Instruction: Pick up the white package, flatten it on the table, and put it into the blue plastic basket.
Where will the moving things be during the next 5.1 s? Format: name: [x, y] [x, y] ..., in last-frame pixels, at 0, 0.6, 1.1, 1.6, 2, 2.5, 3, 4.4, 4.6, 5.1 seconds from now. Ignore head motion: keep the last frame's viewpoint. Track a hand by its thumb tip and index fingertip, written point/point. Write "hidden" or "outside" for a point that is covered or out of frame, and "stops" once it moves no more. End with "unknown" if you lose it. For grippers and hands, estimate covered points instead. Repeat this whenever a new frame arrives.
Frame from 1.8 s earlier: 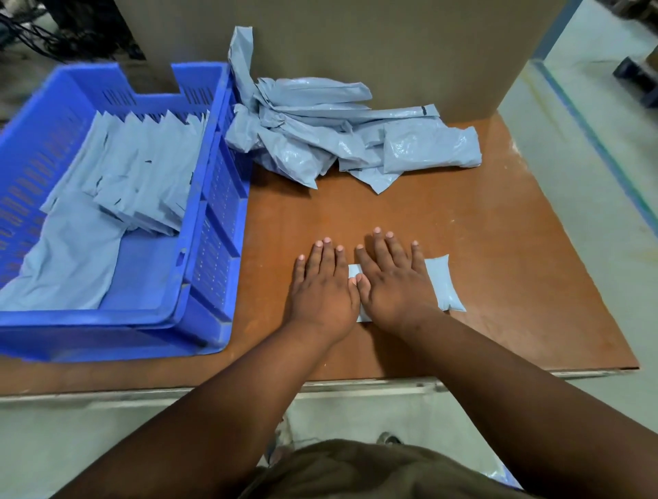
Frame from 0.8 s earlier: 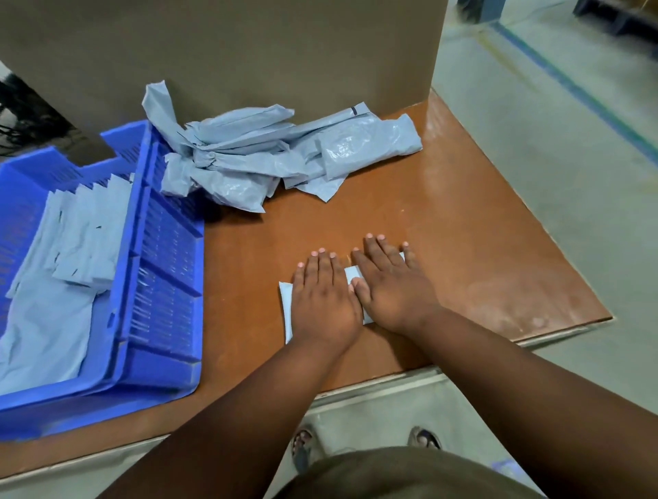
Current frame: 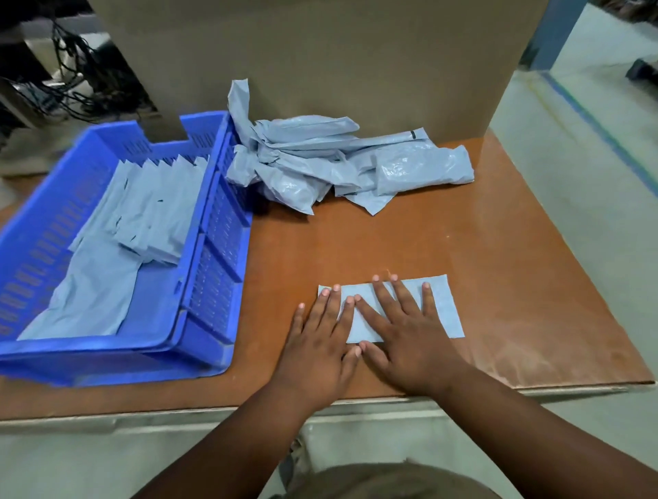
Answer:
white plastic package: [389, 311] [386, 312] [385, 312] [387, 313] [383, 303] [380, 311] [373, 308] [79, 234] [82, 272] [92, 283]
left hand: [355, 347]/[349, 300] [355, 348]/[348, 302] [396, 335]/[391, 292] [395, 338]/[393, 295] [376, 325]/[377, 290] [355, 313]/[345, 274] [360, 309]/[341, 273] [51, 230]/[16, 231] [62, 268]/[35, 260] [69, 296]/[49, 297]
right hand: [364, 341]/[362, 296] [361, 346]/[359, 300] [407, 336]/[410, 287] [410, 336]/[411, 288] [383, 320]/[377, 283] [413, 301]/[415, 265] [406, 311]/[406, 276] [84, 261]/[79, 232] [88, 275]/[96, 260] [106, 289]/[126, 275]

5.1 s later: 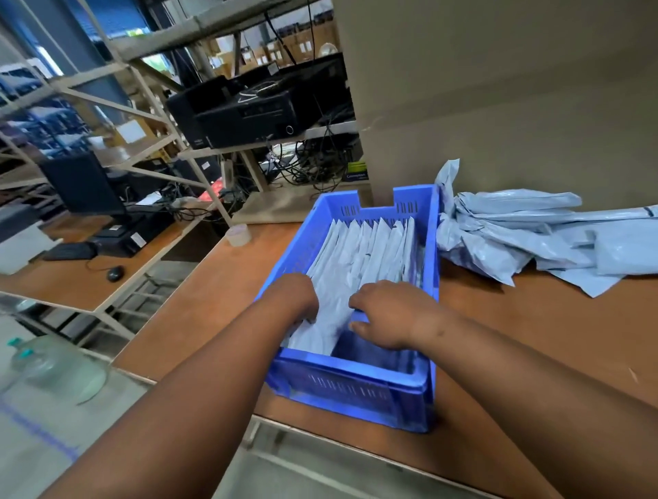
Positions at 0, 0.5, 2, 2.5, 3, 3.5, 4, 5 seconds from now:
white plastic package: [517, 202] [517, 202] [517, 202] [509, 198] [542, 200] outside outside outside
left hand: [309, 321]/[300, 319] [317, 348]/[300, 337] [513, 271]/[498, 216] [492, 227]/[482, 211] [511, 214]/[510, 187] outside/[639, 365] [633, 392]/[597, 395] outside
right hand: [353, 323]/[360, 314] [354, 329]/[336, 316] [537, 250]/[524, 218] [554, 205]/[545, 190] [596, 205]/[595, 204] outside outside outside

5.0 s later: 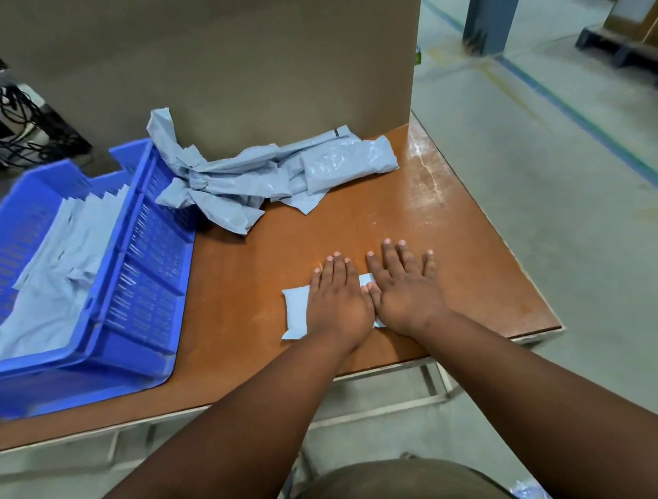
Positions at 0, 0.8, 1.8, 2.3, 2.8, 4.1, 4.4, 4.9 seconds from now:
white plastic package: [344, 307] [344, 305] [340, 310] [342, 309] [342, 303] [328, 307] [334, 306] [335, 309]
left hand: [364, 285]/[346, 261] [327, 296]/[316, 270] [373, 323]/[367, 288] [377, 324]/[369, 290] [329, 340]/[314, 295] [308, 323]/[291, 288] [294, 296]/[282, 274] [306, 314]/[289, 281]
right hand: [370, 281]/[372, 251] [338, 292]/[333, 269] [386, 327]/[379, 289] [385, 331]/[381, 293] [332, 331]/[323, 290] [357, 301]/[361, 265] [369, 279]/[371, 246] [364, 297]/[368, 262]

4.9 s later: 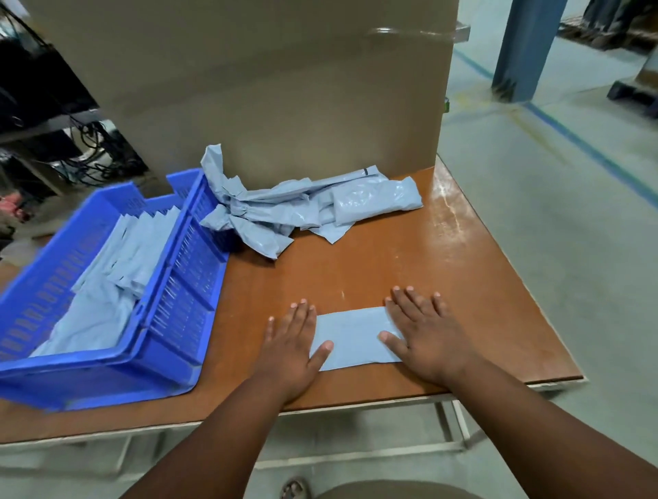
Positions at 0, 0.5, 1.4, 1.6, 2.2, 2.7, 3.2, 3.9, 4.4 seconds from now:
white plastic package: [356, 337] [359, 338] [107, 235] [48, 260] [78, 321] [83, 317] [95, 325] [93, 317] [93, 317]
left hand: [327, 339]/[313, 306] [357, 335]/[345, 315] [87, 238]/[62, 236] [35, 259]/[5, 260] [76, 331]/[69, 330] [73, 334]/[59, 332] [75, 353]/[60, 349] [97, 269]/[82, 268] [216, 207]/[214, 195]
right hand: [384, 329]/[390, 295] [374, 343]/[367, 315] [127, 267]/[117, 234] [72, 262]/[72, 241] [81, 357]/[107, 315] [105, 364]/[118, 349] [111, 350]/[123, 306] [107, 271]/[111, 247] [250, 207]/[251, 197]

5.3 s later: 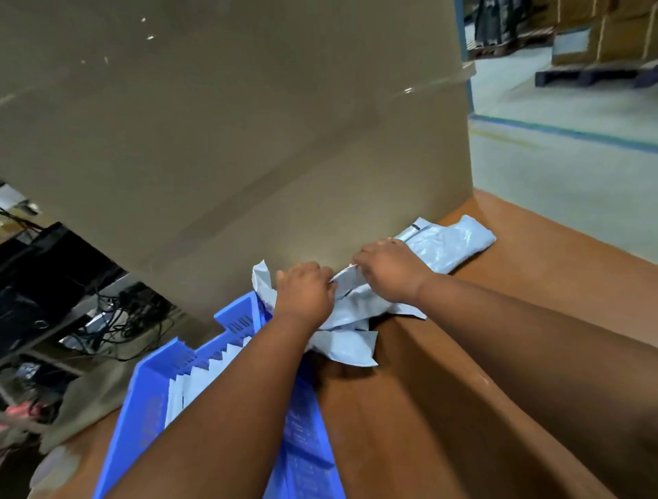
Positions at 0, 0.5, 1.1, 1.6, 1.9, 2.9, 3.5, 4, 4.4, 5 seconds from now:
white plastic package: [347, 280] [510, 387] [577, 424] [557, 433] [561, 439] [552, 439] [568, 437] stops
left hand: [332, 280]/[325, 284] [474, 359]/[447, 375] [547, 394]/[527, 388] [581, 397]/[531, 368] [590, 407]/[537, 369] [538, 449]/[477, 402] [653, 484]/[581, 418] [598, 496]/[527, 425] outside/[501, 441] [561, 438]/[511, 389]
right hand: [368, 269]/[364, 273] [511, 327]/[535, 334] [582, 350]/[572, 330] [584, 390]/[547, 353] [589, 392]/[551, 352] [582, 423]/[543, 366] outside/[612, 418] outside/[564, 423] outside/[533, 440] [584, 406]/[543, 363]

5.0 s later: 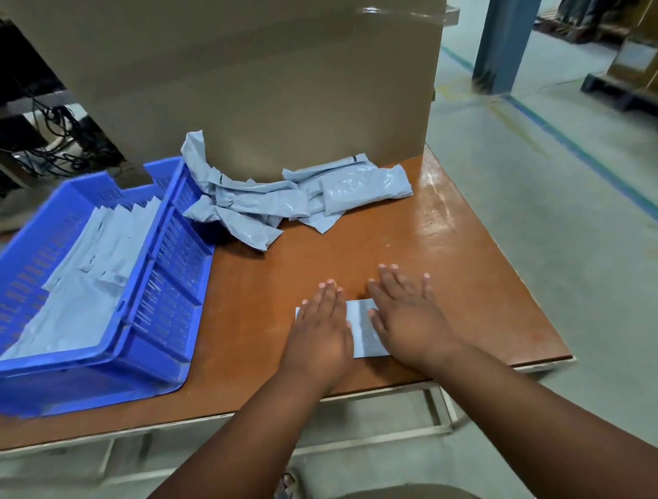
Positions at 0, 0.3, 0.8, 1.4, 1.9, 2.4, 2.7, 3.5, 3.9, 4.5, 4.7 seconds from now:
white plastic package: [361, 328] [361, 329] [361, 328] [357, 332] [220, 253] outside [55, 314] [71, 326] [70, 321] stops
left hand: [346, 320]/[341, 290] [330, 329]/[317, 297] [356, 333]/[342, 299] [385, 321]/[365, 305] [241, 217]/[221, 218] [19, 241]/[3, 242] [81, 289]/[57, 289] [75, 316]/[58, 329] [63, 303]/[65, 296] [67, 299]/[54, 292] [60, 298]/[51, 293]
right hand: [373, 308]/[371, 280] [391, 315]/[392, 285] [374, 335]/[370, 299] [425, 311]/[415, 295] [286, 263]/[273, 242] [12, 268]/[34, 264] [64, 312]/[90, 297] [97, 358]/[109, 350] [78, 357]/[84, 350] [97, 359]/[93, 367] [100, 365]/[97, 366]

